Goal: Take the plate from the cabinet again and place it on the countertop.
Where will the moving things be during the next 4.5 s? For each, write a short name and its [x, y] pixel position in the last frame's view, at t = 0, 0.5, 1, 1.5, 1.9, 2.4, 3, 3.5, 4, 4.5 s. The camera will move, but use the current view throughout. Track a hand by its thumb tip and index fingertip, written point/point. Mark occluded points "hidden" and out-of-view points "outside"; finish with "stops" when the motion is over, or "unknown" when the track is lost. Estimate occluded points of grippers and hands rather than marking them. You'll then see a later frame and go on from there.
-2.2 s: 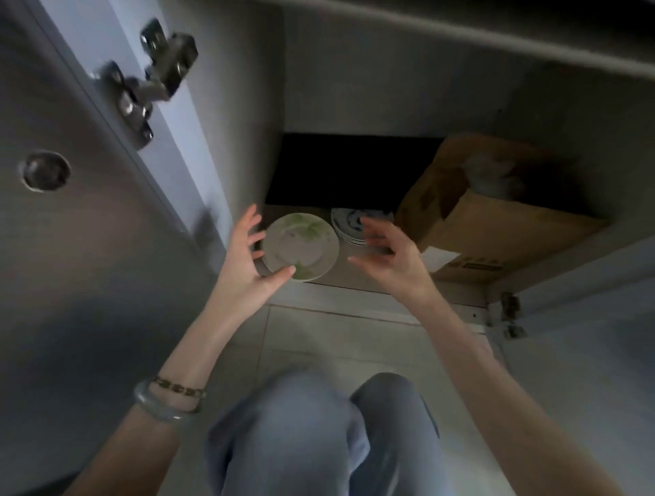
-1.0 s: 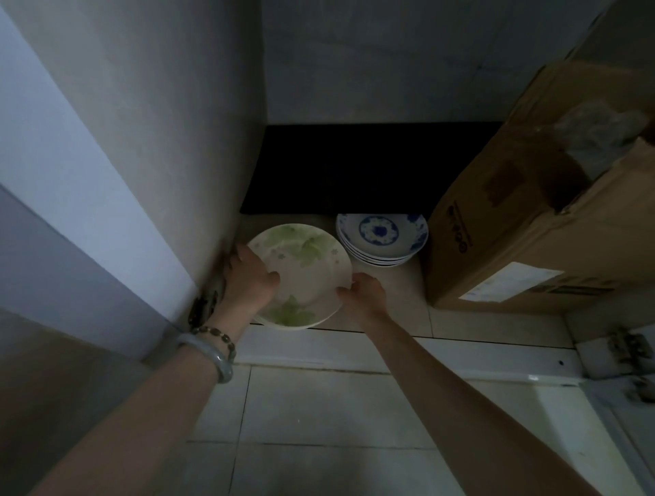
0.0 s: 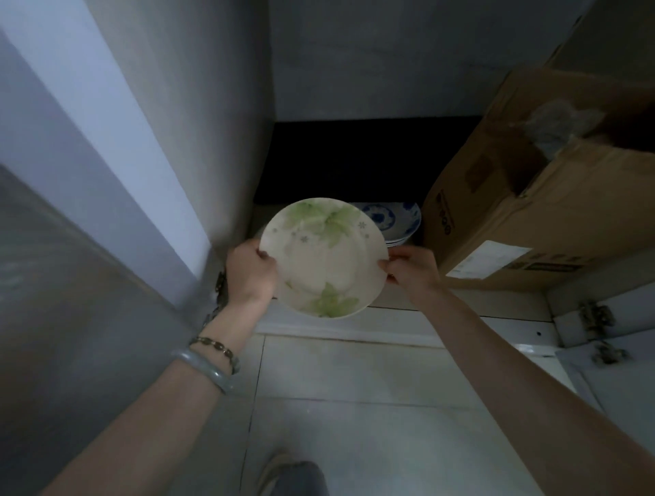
white plate with green leaf pattern: [323, 257] [353, 278] hidden hidden hidden hidden hidden hidden hidden hidden
left hand: [255, 258]/[270, 258] [232, 299]/[268, 269] unknown
right hand: [378, 263]/[380, 256] [442, 285]/[436, 271] outside unknown

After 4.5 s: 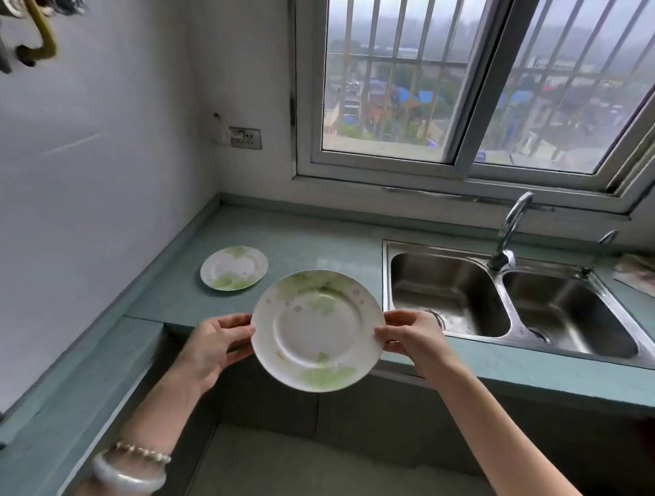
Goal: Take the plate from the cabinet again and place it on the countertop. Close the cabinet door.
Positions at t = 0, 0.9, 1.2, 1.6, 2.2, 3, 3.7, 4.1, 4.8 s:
white plate with green leaf pattern: [317, 330] [334, 268] [332, 272] [331, 277] [329, 283] [336, 278] [336, 278] hidden hidden
left hand: [254, 327]/[258, 317] [296, 275]/[297, 269] [298, 280]/[298, 274] [298, 284]/[300, 278] [296, 287]/[297, 283] [343, 217]/[335, 187] [509, 303]/[543, 253] outside unknown
right hand: [374, 333]/[375, 321] [367, 279]/[367, 272] [363, 281]/[364, 276] [360, 286]/[360, 282] [359, 291]/[358, 288] [375, 225]/[402, 206] [565, 362]/outside unknown

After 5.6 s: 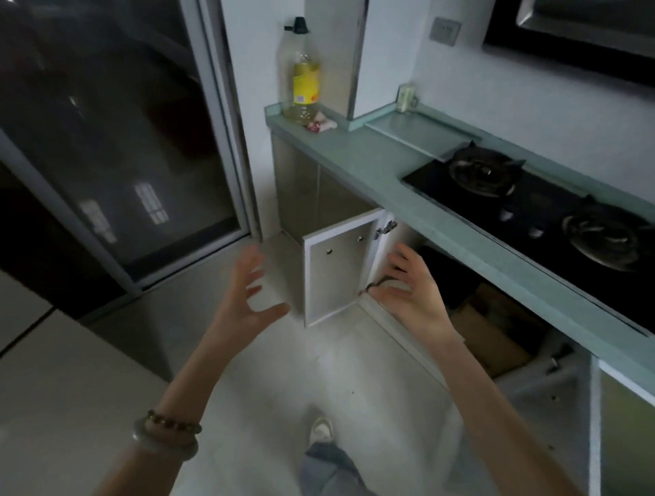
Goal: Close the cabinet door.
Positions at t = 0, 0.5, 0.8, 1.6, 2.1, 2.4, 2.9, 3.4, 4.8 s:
left-hinged cabinet door: [340, 266] [340, 266] [340, 266] [355, 258] [359, 265] [368, 265] [380, 271] [385, 271] [388, 270]
right-hinged cabinet door: [548, 440] [548, 440] [548, 440] [548, 440] [548, 440] [548, 440] [548, 440] [548, 440] [518, 423]
left hand: [290, 307]/[263, 245] [311, 235]/[295, 202] [314, 227]/[305, 206] [311, 237]/[313, 234] [328, 258]/[330, 250] [360, 288]/[364, 270] [401, 300]/[414, 278] [450, 308]/[472, 283] [552, 441]/[603, 465]
right hand: [369, 293]/[392, 247] [366, 215]/[379, 180] [349, 215]/[351, 189] [332, 240]/[323, 227] [351, 260]/[339, 242] [380, 273]/[365, 256] [451, 290]/[439, 264] [511, 335]/[518, 304] outside/[601, 495]

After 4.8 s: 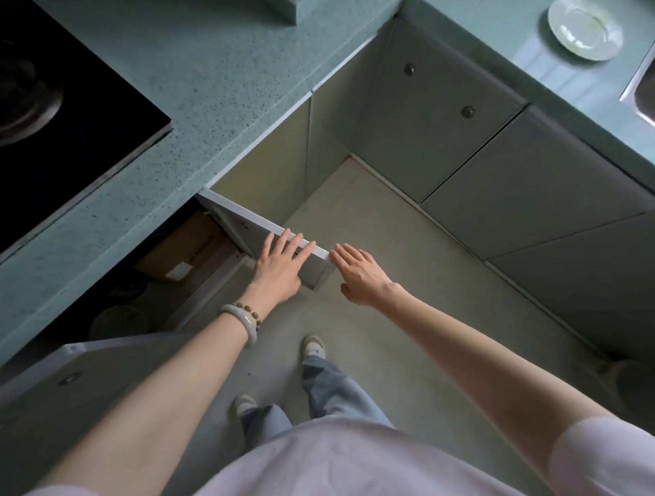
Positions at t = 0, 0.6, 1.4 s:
right-hinged cabinet door: [268, 240] [224, 273] [161, 294]
left hand: [296, 273]/[311, 237] [219, 341]/[246, 301] [156, 360]/[140, 312]
right hand: [347, 283]/[333, 248] [290, 354]/[252, 324] [208, 343]/[163, 318]

